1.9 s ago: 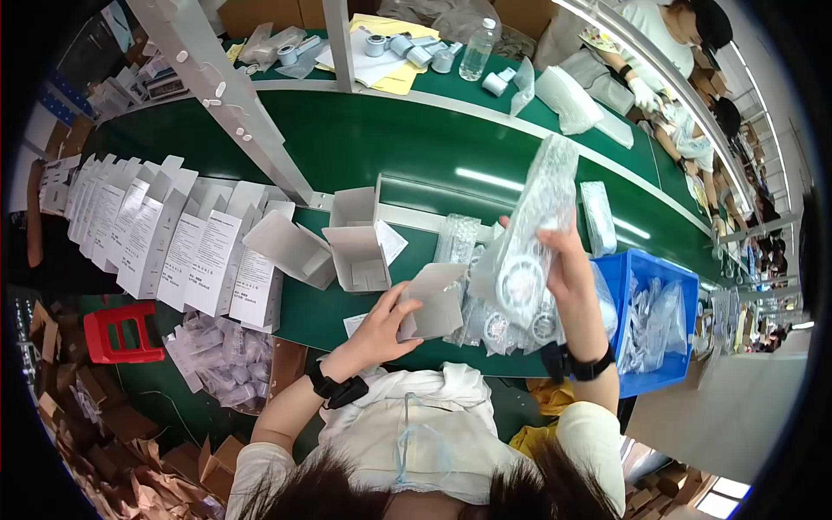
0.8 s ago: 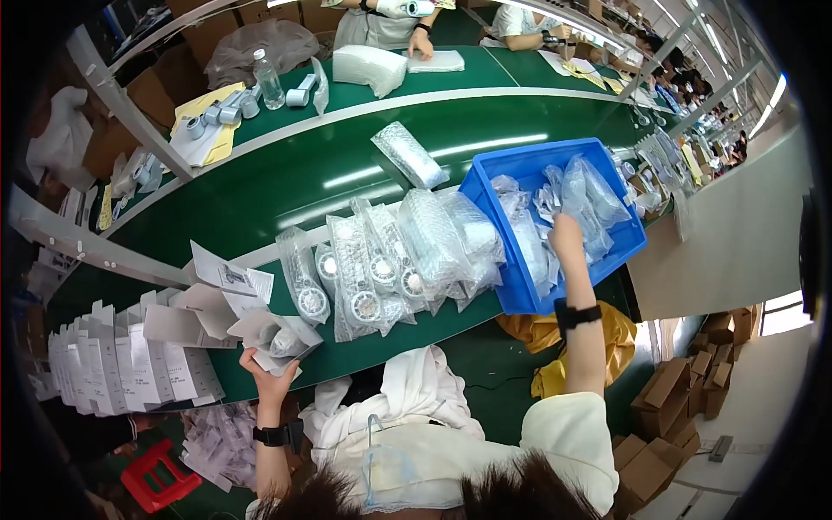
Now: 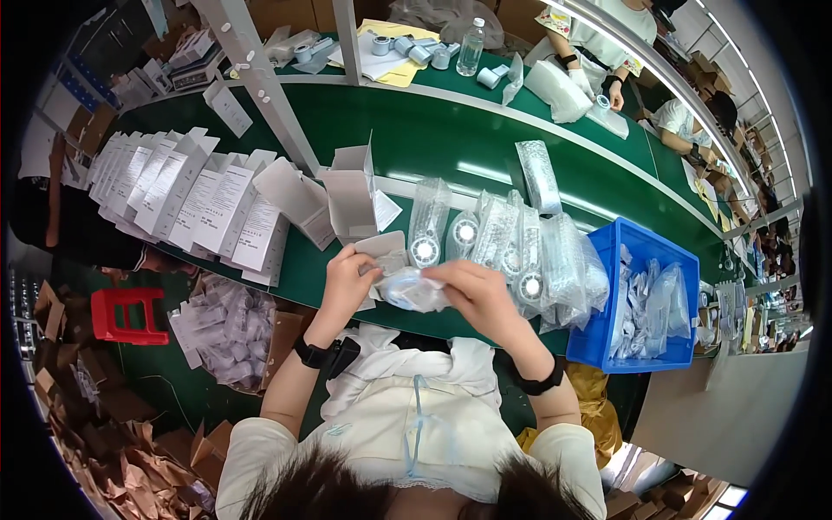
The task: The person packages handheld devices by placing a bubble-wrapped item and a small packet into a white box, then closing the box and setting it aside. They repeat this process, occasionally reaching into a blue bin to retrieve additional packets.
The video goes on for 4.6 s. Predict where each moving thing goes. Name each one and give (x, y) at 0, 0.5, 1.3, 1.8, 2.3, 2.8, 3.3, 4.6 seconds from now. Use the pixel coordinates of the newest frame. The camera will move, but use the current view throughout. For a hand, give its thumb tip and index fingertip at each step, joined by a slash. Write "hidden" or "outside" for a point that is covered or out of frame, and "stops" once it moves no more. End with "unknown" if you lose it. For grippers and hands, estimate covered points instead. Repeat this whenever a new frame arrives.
white carton box: (387, 266) (385, 266) (399, 62) (344, 87) stops
white carton box: (351, 205) (351, 205) (351, 205) (353, 210) (359, 216) (369, 224) (359, 231) (372, 233)
bubble-wrapped handheld fan: hidden hidden (416, 88) (384, 86) (384, 86) (384, 86) hidden hidden
bubble-wrapped handheld fan: (538, 177) (538, 177) (538, 177) (538, 177) (459, 110) (406, 196) (368, 209) (380, 230)
small clear accessory packet: (413, 290) (393, 279) hidden hidden hidden hidden hidden hidden
left hand: (376, 273)/(371, 265) (376, 273)/(376, 266) (347, 263)/(345, 231) (356, 258)/(351, 245) (371, 262)/(357, 227) (391, 265)/(368, 232) (375, 276)/(351, 253) (365, 254)/(352, 236)
right hand: (448, 292)/(430, 276) (397, 314)/(396, 301) (414, 116)/(436, 77) (444, 147)/(452, 107) (487, 127)/(500, 116) (464, 208)/(483, 194) (366, 246)/(361, 218) (652, 244)/(647, 238)

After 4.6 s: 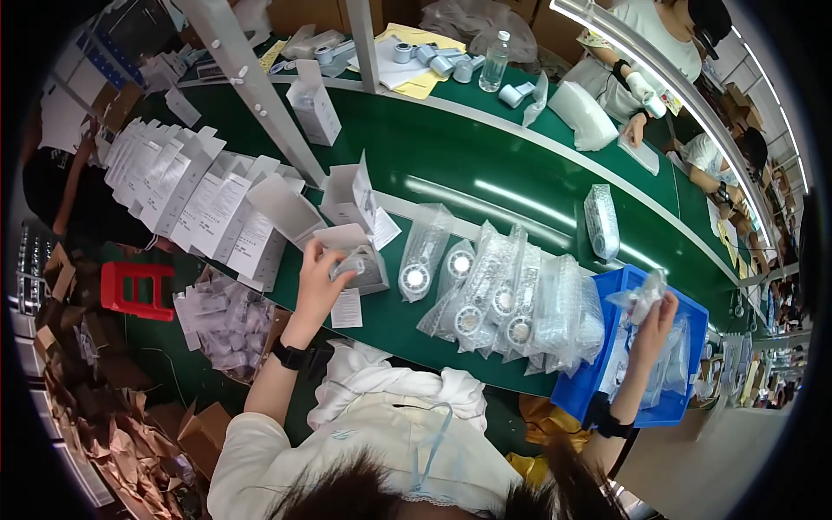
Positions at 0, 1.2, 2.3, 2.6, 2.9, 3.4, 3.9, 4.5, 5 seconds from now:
white carton box: (354, 260) (350, 258) (403, 98) stops
white carton box: (348, 198) (348, 198) (376, 217) (380, 228) (390, 219) (371, 248) (346, 250) (345, 248) (329, 245)
bubble-wrapped handheld fan: (351, 265) (338, 258) (407, 89) (407, 89) (407, 89) hidden hidden hidden hidden
bubble-wrapped handheld fan: (601, 221) (601, 221) (534, 201) (519, 184) (432, 210) (378, 244) (353, 249) (332, 243) (308, 243)
small clear accessory packet: (640, 296) (362, 271) hidden hidden hidden hidden hidden hidden hidden
small clear accessory packet: hidden hidden hidden hidden hidden hidden hidden (665, 281) (353, 259)
left hand: (351, 275)/(339, 256) (340, 263)/(334, 261) (361, 237)/(359, 208) (374, 258)/(364, 218) (392, 260)/(379, 218) (370, 286)/(338, 244) (349, 281)/(309, 254) (348, 271)/(337, 247) (344, 273)/(343, 254)
right hand: (659, 299)/(655, 291) (373, 295)/(366, 251) (530, 197)/(544, 170) (529, 159)/(540, 149) (477, 193)/(489, 184) (458, 287)/(468, 260) (637, 340)/(641, 319) (680, 292)/(680, 290) (362, 263)/(357, 257)

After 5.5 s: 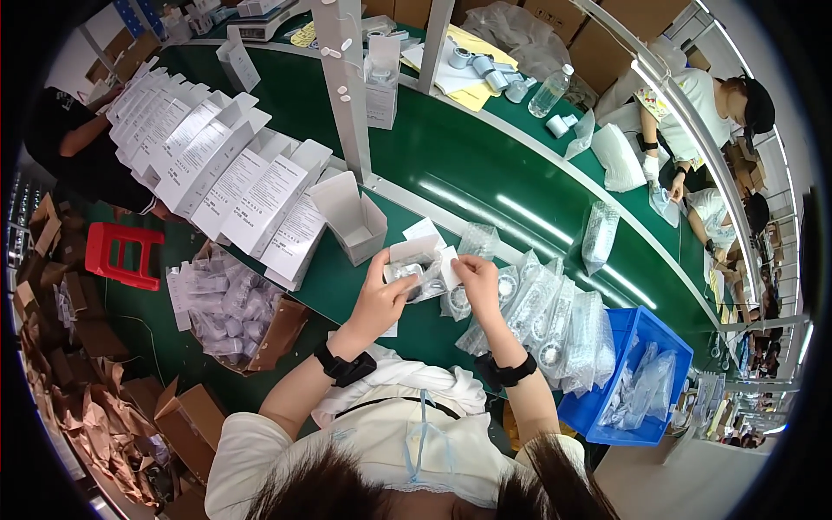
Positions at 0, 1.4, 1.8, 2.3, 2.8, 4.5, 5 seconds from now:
white carton box: (419, 269) (264, 70) stops
white carton box: (348, 217) (422, 218) (432, 229) (437, 232) (421, 254) (463, 205) (479, 127)
white carton box: (296, 234) (296, 234) (296, 234) (296, 234) (296, 234) (344, 224) (379, 252)
bubble-wrapped handheld fan: (410, 273) (480, 119) (480, 119) (480, 119) hidden hidden hidden
bubble-wrapped handheld fan: (598, 237) (565, 221) (515, 203) (478, 241) (441, 262) (470, 202) (507, 114)
left hand: (407, 288)/(415, 273) (414, 267)/(404, 232) (431, 273)/(413, 241) (429, 274)/(407, 248) (408, 282)/(387, 245) (326, 268)/(343, 226) (385, 261)/(384, 210)
right hand: (446, 278)/(450, 262) (566, 215)/(582, 203) (541, 201)/(549, 195) (438, 257)/(451, 234) (632, 360)/(641, 355) (451, 235)/(486, 203) (520, 194)/(544, 159)

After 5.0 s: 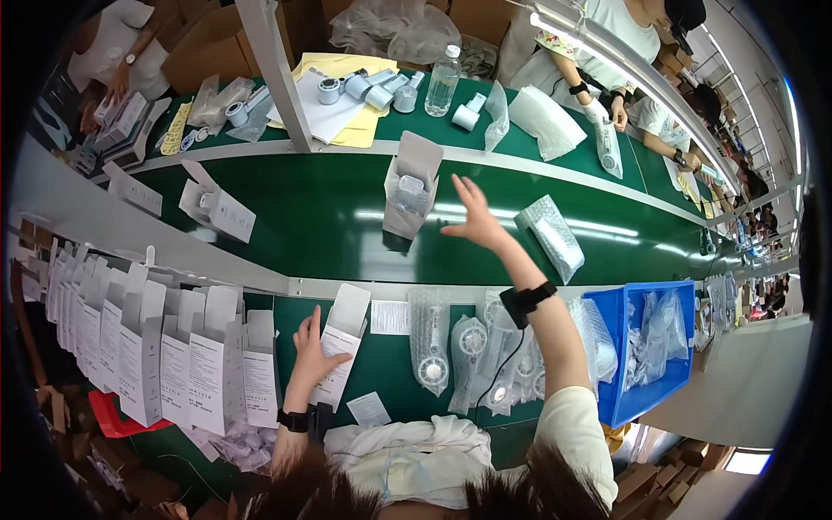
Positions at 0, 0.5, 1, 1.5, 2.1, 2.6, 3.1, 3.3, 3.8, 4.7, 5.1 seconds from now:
white carton box: (338, 348) (343, 352) (379, 329) (367, 342) (346, 363) (356, 362) (355, 375) (356, 375) (357, 383) (320, 256) (320, 256)
white carton box: (260, 377) (260, 377) (260, 377) (260, 377) (260, 377) (260, 377) (260, 377) (260, 377) (260, 377) (339, 364) (337, 363)
bubble-wrapped handheld fan: (551, 237) (540, 236) (434, 351) (378, 352) (347, 372) (353, 367) (353, 372) (354, 375) (354, 381) (353, 227) (353, 227)
bubble-wrapped handheld fan: hidden hidden (635, 265) (635, 265) (635, 265) (635, 265) (635, 265) (635, 265) (635, 265) (635, 265) (528, 221)
small clear accessory packet: hidden hidden hidden hidden hidden (597, 348) (357, 382) (362, 378) (376, 376) hidden hidden
left hand: (347, 359)/(321, 310) (348, 371)/(338, 311) (376, 368)/(360, 331) (379, 365)/(342, 353) (353, 386)/(322, 366) (346, 366)/(336, 358) (346, 360)/(338, 353) (347, 359)/(340, 352) (308, 380)/(286, 360) (347, 377)/(321, 327) (353, 386)/(333, 335)
right hand: (454, 224)/(466, 174) (538, 230)/(541, 200) (471, 321)/(488, 295) (433, 389)/(442, 369) (626, 333)/(624, 326) (612, 343)/(618, 335) (376, 377)/(369, 374) (380, 378)/(372, 373) (384, 389)/(372, 359) (473, 233)/(481, 186) (526, 224)/(535, 188)

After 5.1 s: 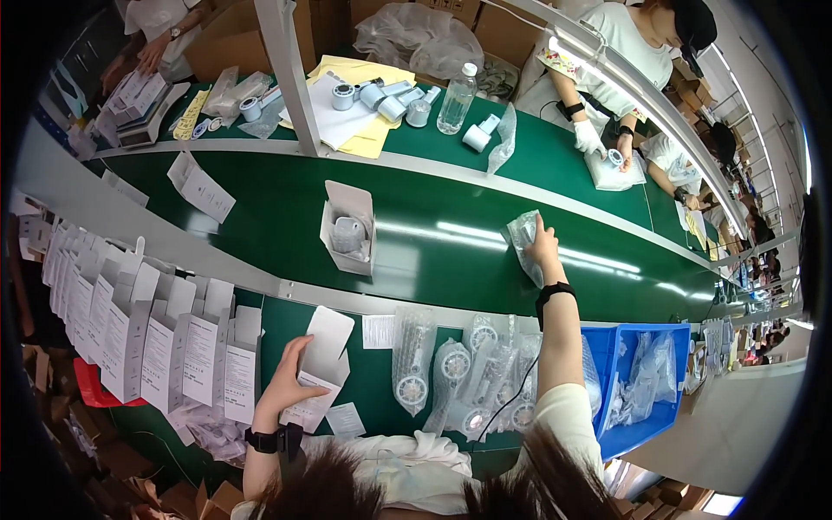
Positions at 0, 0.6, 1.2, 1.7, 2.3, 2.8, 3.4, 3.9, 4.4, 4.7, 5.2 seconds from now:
white carton box: (318, 368) (368, 348) (352, 367) (320, 374) (329, 382) (330, 399) (314, 397) (375, 225) (328, 234) stops
white carton box: (204, 354) (204, 354) (204, 354) (204, 354) (204, 354) (204, 354) (205, 342) (320, 350) (319, 355) (346, 347) (372, 350)
bubble-wrapped handheld fan: (528, 247) (429, 362) (357, 392) (324, 392) (330, 401) (329, 409) (316, 395) (383, 226) (345, 217) (345, 217) hidden
bubble-wrapped handheld fan: hidden hidden hidden (560, 262) (560, 262) (560, 262) (560, 262) (560, 262) (512, 272) (524, 243) (406, 319)
small clear accessory packet: hidden hidden hidden hidden (655, 360) (337, 410) (345, 389) hidden hidden hidden hidden
left hand: (329, 393)/(316, 341) (386, 379)/(352, 357) (366, 392)/(327, 376) (326, 397)/(291, 373) (326, 404)/(304, 380) (324, 381)/(316, 377) (221, 356)/(207, 326) (328, 388)/(322, 345) (330, 368)/(313, 315) (346, 381)/(332, 322) (376, 382)/(345, 354)
right hand: (527, 249)/(540, 214) (460, 344)/(492, 316) (406, 413)/(403, 396) (619, 391)/(623, 379) (653, 360)/(657, 359) (355, 421)/(352, 413) (348, 403)/(355, 342) (385, 245)/(423, 189) (504, 268)/(515, 239) (538, 232)/(548, 211) (405, 361)/(436, 340)

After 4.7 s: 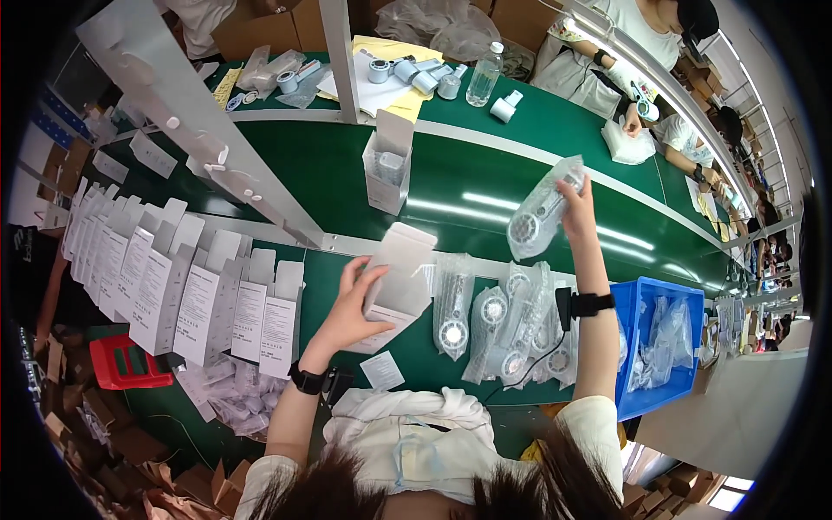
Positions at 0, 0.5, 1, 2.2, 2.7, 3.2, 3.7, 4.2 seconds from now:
white carton box: (394, 286) (415, 292) (374, 315) (383, 321) (398, 325) (403, 324) (398, 327) (407, 254)
bubble-wrapped handheld fan: (545, 208) (441, 272) (363, 312) (364, 317) (394, 312) (411, 299) (413, 299) (408, 250)
small clear accessory packet: hidden hidden hidden hidden (651, 355) (616, 318) (400, 334) hidden
left hand: (390, 325)/(380, 264) (415, 331)/(389, 300) (386, 337)/(348, 313) (382, 347)/(353, 319) (395, 351)/(378, 320) (392, 325)/(384, 319) (390, 321)/(384, 313) (304, 337)/(293, 299)
right hand: (562, 185)/(569, 169) (454, 293)/(482, 272) (636, 335)/(639, 323) (633, 372)/(633, 369) (661, 355)/(666, 353) (637, 317)/(637, 309) (412, 354)/(405, 338) (403, 289)/(426, 228)

